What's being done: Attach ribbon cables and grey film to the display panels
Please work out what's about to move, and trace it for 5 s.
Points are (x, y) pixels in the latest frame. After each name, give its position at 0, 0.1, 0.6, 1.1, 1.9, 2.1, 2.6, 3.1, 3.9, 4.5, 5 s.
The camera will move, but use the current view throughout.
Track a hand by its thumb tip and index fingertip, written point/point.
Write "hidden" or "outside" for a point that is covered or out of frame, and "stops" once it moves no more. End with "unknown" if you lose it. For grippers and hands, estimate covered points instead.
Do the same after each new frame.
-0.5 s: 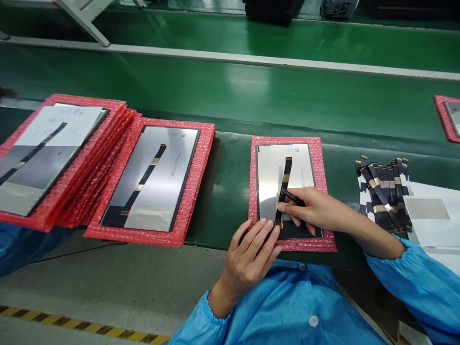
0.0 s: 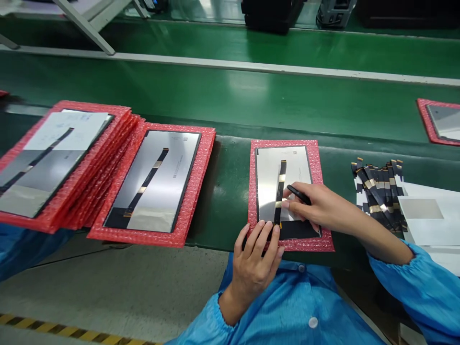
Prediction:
black tweezers: (299, 195) (308, 193) (361, 240) outside outside outside outside outside (418, 286) (402, 276) (393, 264)
grey film piece: (421, 208) (421, 208) (421, 208) (421, 208) hidden hidden hidden (435, 277) (313, 242) (307, 247) (305, 241)
right hand: (284, 205)/(284, 207) (290, 202)/(290, 202) (352, 243)/(343, 262) outside outside outside outside outside (389, 282)/(384, 278) (378, 271)/(370, 277) (370, 258)/(360, 261)

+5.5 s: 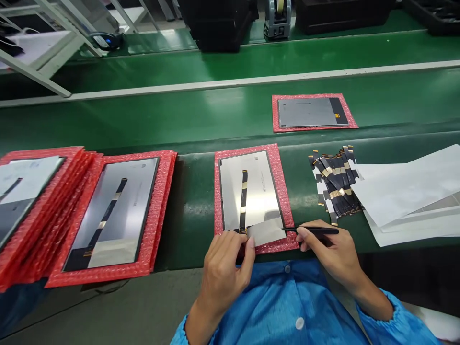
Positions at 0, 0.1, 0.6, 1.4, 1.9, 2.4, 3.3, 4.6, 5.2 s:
black tweezers: (313, 230) (313, 231) (312, 232) (310, 231) (310, 232) (310, 232) (311, 232) (301, 223) (290, 224)
right hand: (301, 231)/(297, 233) (300, 231)/(296, 232) (299, 234)/(296, 233) (298, 234)/(294, 232) (298, 234)/(294, 231) (298, 234)/(295, 231) (298, 234)/(293, 230) (293, 237)/(281, 220) (282, 235)/(268, 223)

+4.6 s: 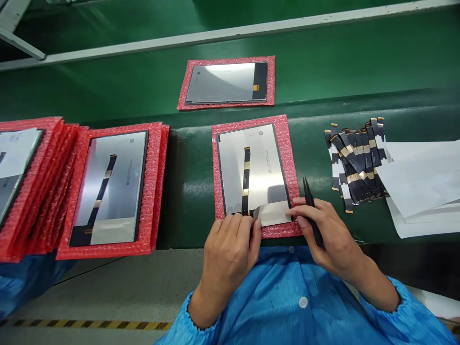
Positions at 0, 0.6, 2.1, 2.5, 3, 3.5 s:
black tweezers: (312, 211) (298, 210) (303, 213) (302, 215) (302, 215) (298, 226)
left hand: (260, 225)/(252, 233) (261, 222)/(251, 232) (259, 243)/(262, 221) (259, 243)/(251, 215) (253, 246)/(256, 224) (218, 181)/(216, 186)
right hand: (301, 224)/(289, 207) (289, 221)/(274, 209) (294, 223)/(280, 209) (293, 225)/(280, 211) (294, 227)/(281, 213) (288, 235)/(278, 227)

